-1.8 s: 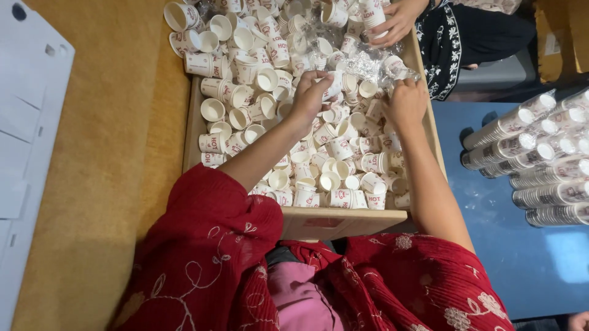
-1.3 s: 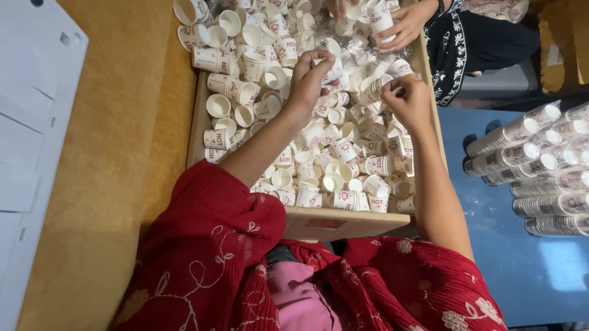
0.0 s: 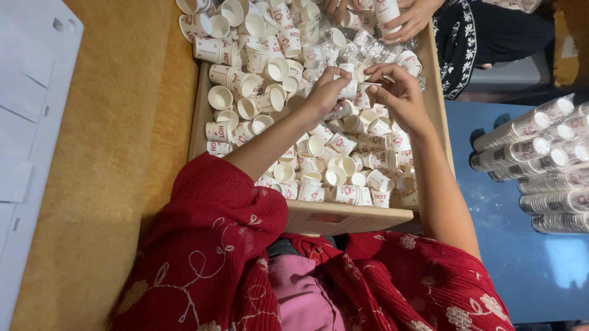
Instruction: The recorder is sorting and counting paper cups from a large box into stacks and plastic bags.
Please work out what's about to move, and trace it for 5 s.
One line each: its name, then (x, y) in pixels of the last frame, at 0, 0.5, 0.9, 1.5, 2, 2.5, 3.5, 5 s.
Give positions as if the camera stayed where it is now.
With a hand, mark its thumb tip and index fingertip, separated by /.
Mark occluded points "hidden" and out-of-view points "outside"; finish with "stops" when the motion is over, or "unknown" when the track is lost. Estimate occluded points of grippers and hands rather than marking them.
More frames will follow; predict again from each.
stack of nested paper cups: (346, 85) (349, 89) (336, 77) (338, 84) (324, 55) (336, 66) (341, 73) (342, 81)
white paper cup with red print: hidden hidden hidden hidden hidden (351, 107) (368, 111) (375, 103)
left hand: (349, 77)/(347, 78) (354, 86)/(352, 83) (332, 63)/(331, 66) (328, 64)/(331, 68) (322, 42)/(320, 44) (339, 54)/(336, 57) (345, 61)/(341, 63) (348, 70)/(345, 73)
right hand: (371, 89)/(373, 80) (348, 108)/(400, 39) (342, 98)/(348, 77) (359, 88)/(359, 78) (329, 107)/(326, 100) (360, 113)/(366, 106) (371, 107)/(375, 100) (383, 99)/(386, 90)

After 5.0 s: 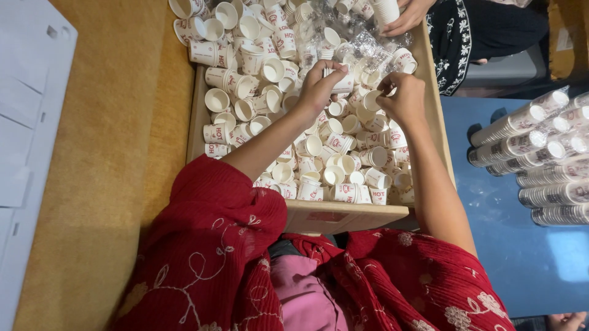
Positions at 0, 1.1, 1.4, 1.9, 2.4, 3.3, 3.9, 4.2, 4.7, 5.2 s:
stack of nested paper cups: (339, 80) (341, 80) (340, 81) (345, 90) (344, 99) (339, 85) stops
white paper cup with red print: (373, 101) (360, 88) hidden hidden hidden hidden hidden hidden hidden hidden
left hand: (345, 69)/(342, 72) (345, 70)/(336, 71) (340, 70)/(335, 70) (340, 74)/(342, 79) (348, 84)/(345, 84) (341, 75)/(337, 74) stops
right hand: (381, 97)/(383, 88) (359, 99)/(356, 89) (354, 95)/(363, 83) (354, 92)/(365, 80) (359, 84)/(348, 86) (365, 84)/(363, 84) (336, 121)/(335, 104) (342, 107)/(343, 107) (338, 119)/(340, 117) (335, 122)/(339, 125)

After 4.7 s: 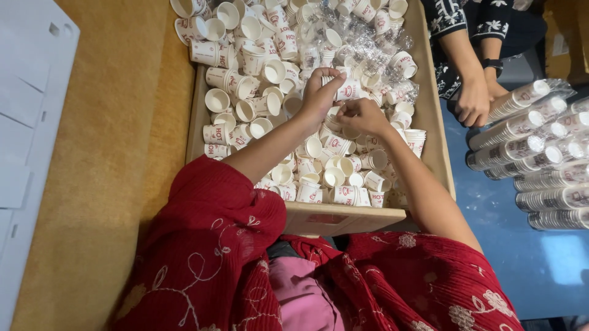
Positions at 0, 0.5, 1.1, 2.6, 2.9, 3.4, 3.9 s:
white paper cup with red print: (337, 119) (338, 125) (352, 114) hidden hidden hidden hidden
left hand: (343, 76)/(337, 75) (344, 76)/(338, 75) (345, 75)/(340, 74) (354, 85)/(344, 80) stops
right hand: (339, 119)/(341, 118) (336, 123)/(340, 126) (355, 105)/(360, 104) (369, 126)/(364, 119) (372, 106)/(372, 98) (372, 90)/(375, 85) (378, 92)/(381, 88)

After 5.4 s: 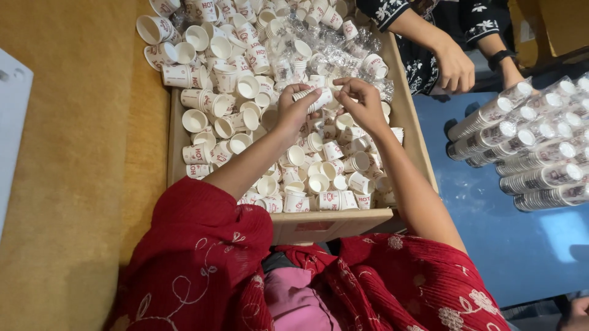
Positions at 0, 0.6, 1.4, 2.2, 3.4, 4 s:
white paper cup with red print: hidden hidden hidden (340, 103) (339, 87) (340, 87)
left hand: (318, 91)/(308, 88) (316, 87)/(304, 83) (321, 91)/(305, 86) (322, 97)/(309, 88) (313, 92)/(301, 85) (321, 93)/(325, 90)
right hand: (337, 93)/(340, 100) (367, 92)/(362, 82) (338, 99)/(339, 95) (336, 115)/(340, 99) (344, 82)/(347, 87) (332, 96)/(348, 83)

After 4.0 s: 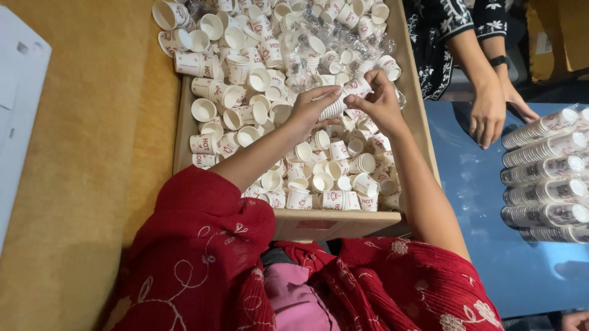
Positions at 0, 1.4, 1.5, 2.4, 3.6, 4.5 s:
stack of nested paper cups: (332, 107) (333, 94) (334, 94) (336, 105) (327, 92) (332, 100)
left hand: (337, 93)/(340, 90) (335, 87)/(333, 81) (336, 87)/(333, 82) (343, 96)/(341, 93) (333, 83)/(329, 80) (335, 90)/(337, 94)
right hand: (349, 96)/(365, 85) (358, 149)/(348, 138) (350, 117)/(349, 107) (356, 97)/(351, 86) (360, 89)/(372, 70) (373, 75)/(353, 81)

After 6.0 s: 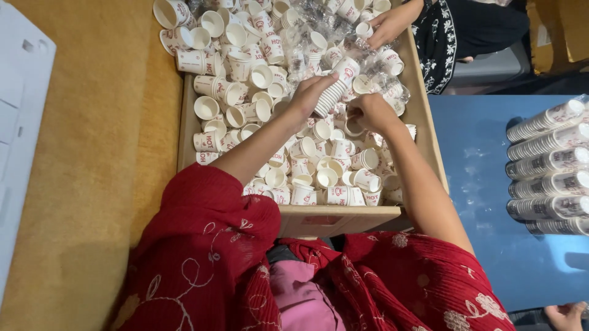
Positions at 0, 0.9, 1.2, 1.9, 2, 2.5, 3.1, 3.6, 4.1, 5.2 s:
stack of nested paper cups: (336, 87) (336, 90) (335, 90) (338, 98) (339, 100) (339, 100) (340, 101) (338, 101) (339, 99) (336, 97)
white paper cup with red print: (355, 123) (378, 88) (372, 89) (359, 77) hidden hidden hidden hidden hidden hidden
white paper cup with red print: hidden hidden hidden hidden hidden (351, 117) (367, 84) (357, 81) hidden hidden
left hand: (335, 75)/(340, 87) (335, 77)/(339, 91) (334, 78)/(338, 90) (340, 87)/(342, 98) (342, 86)/(343, 100) (342, 88)/(343, 100) (343, 89)/(344, 102) (343, 91)/(341, 97) (346, 86)/(346, 92) (340, 85)/(342, 86)
right hand: (359, 120)/(351, 114) (386, 80)/(387, 74) (379, 84)/(384, 78) (371, 89)/(376, 85) (373, 92)/(373, 83) (354, 130)/(350, 124) (377, 84)/(381, 88) (361, 94)/(365, 88) (374, 84)/(373, 76) (357, 94)/(360, 82)

